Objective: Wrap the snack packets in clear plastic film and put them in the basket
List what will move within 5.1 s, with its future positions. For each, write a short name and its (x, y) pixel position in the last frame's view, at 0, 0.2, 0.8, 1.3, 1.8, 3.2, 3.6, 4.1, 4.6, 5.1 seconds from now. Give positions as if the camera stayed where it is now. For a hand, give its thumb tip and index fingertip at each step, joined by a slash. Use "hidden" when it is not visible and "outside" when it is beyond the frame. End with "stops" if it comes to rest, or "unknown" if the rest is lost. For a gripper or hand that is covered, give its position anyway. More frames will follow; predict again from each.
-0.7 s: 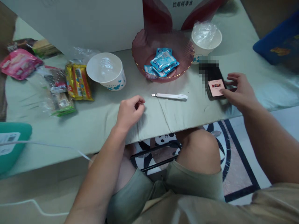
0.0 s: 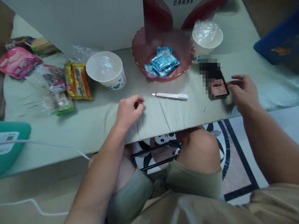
yellow snack packets: (78, 80) (78, 80) (78, 80) (78, 80) (78, 80) (130, 98) (141, 113) (141, 100) (129, 97) (129, 96)
clear plastic film sheet: (78, 74) (78, 74) (78, 74) (78, 74) (77, 76) (129, 94) (139, 105) (141, 98) (129, 96) (129, 96)
white utility knife: (171, 96) (171, 96) (171, 96) (171, 96) (171, 96) (171, 96) (171, 96) (171, 96) (160, 96) (138, 102)
left hand: (140, 105)/(144, 105) (140, 105)/(144, 104) (128, 100)/(131, 96) (62, 104)/(53, 97) (88, 97)/(80, 82) (135, 121)/(120, 94) (145, 124)/(130, 89) (144, 107)/(138, 96) (133, 103)/(128, 98) (133, 107)/(130, 103)
right hand: (225, 89)/(229, 79) (228, 94)/(232, 82) (238, 94)/(247, 81) (118, 141)/(113, 145) (117, 135)/(111, 138) (126, 110)/(134, 91) (140, 101)/(136, 92) (147, 100)/(138, 102) (163, 102)/(161, 100) (136, 109)/(142, 118)

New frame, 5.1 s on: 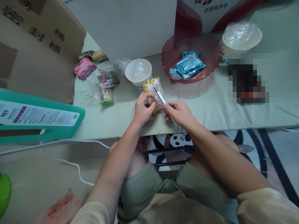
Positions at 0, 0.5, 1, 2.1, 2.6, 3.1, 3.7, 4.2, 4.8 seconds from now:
yellow snack packets: (154, 93) (140, 92) (145, 100) (157, 107) (154, 108) (152, 114) (152, 115) (153, 121) (192, 95)
clear plastic film sheet: (154, 93) (136, 88) (141, 97) (156, 103) (147, 113) (149, 120) (147, 116) (151, 112) (154, 110)
white utility knife: (162, 98) (180, 100) (183, 99) stops
left hand: (156, 102)/(154, 99) (145, 97)/(123, 84) (144, 97)/(133, 91) (140, 105)/(141, 106) (133, 98)/(130, 101) (137, 103)/(134, 105) (129, 95)/(128, 99) (128, 89)/(128, 96) (128, 95)/(129, 97)
right hand: (159, 104)/(163, 112) (179, 104)/(179, 107) (168, 115)/(161, 103) (177, 102)/(172, 98) (162, 115)/(158, 116) (165, 117)/(156, 112) (160, 118)/(152, 109) (160, 118)/(155, 113) (182, 103)/(181, 96)

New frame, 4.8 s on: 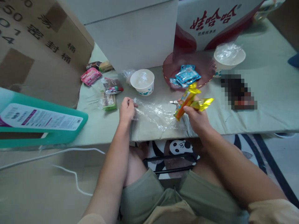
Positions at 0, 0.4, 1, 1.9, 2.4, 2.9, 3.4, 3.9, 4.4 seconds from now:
yellow snack packets: (192, 101) (191, 68) (183, 72) stops
clear plastic film sheet: (156, 116) (164, 124) (160, 117) (170, 114) (165, 121) (165, 117) (169, 119) (168, 118) (174, 119)
left hand: (132, 101)/(133, 103) (141, 104)/(142, 105) (139, 116)/(142, 104) (128, 107)/(128, 112) (133, 102)/(132, 107) (139, 104)/(140, 106) (143, 103)/(140, 107) (144, 103)/(144, 106) (146, 104)/(146, 106)
right hand: (183, 108)/(182, 102) (191, 78)/(200, 47) (177, 124)/(174, 117) (205, 109)/(209, 101) (187, 128)/(189, 132) (186, 127)/(187, 116) (197, 111)/(194, 113) (198, 116)/(204, 106) (247, 117)/(258, 105)

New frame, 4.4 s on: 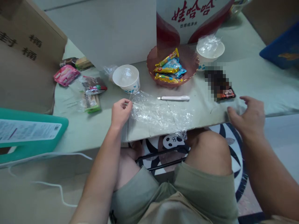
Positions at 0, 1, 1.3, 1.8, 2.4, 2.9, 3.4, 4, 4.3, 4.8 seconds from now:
right hand: (227, 108)/(237, 97) (206, 90)/(214, 76) (220, 92)/(224, 78) (224, 96)/(232, 81) (214, 82)/(214, 71) (225, 81)/(222, 70) (238, 99)/(238, 87) (223, 102)/(232, 88) (217, 103)/(231, 88) (217, 96)/(232, 82)

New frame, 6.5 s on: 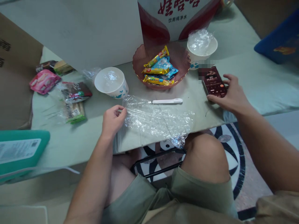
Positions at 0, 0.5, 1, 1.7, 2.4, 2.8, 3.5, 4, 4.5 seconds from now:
clear plastic film sheet: (158, 119) (158, 119) (158, 119) (158, 119) (158, 119) (145, 115) (135, 122) (125, 159) (134, 116)
left hand: (126, 110)/(126, 113) (128, 109)/(127, 111) (128, 108)/(127, 111) (128, 109)/(128, 111) (127, 109)/(127, 111) (120, 109)/(121, 111) (122, 119)/(113, 108) (98, 145)/(87, 110) (129, 125)/(132, 114)

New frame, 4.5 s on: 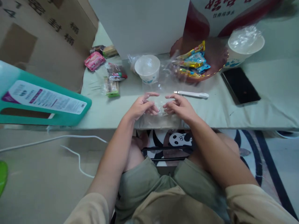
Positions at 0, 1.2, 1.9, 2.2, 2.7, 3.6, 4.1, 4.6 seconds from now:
clear plastic film sheet: (160, 100) (164, 101) (162, 107) (166, 97) (164, 93) (149, 66) stops
left hand: (156, 104)/(158, 98) (157, 101)/(156, 98) (147, 96)/(148, 101) (144, 92)/(141, 89) (166, 86)/(161, 83) (149, 64)/(150, 62) (139, 64)/(134, 61) unknown
right hand: (165, 103)/(165, 100) (169, 97)/(177, 85) (177, 96)/(173, 101) (174, 97)/(178, 92) (188, 87)/(178, 85) (189, 80)/(181, 83) (183, 81)/(178, 85) (175, 88)/(173, 90)

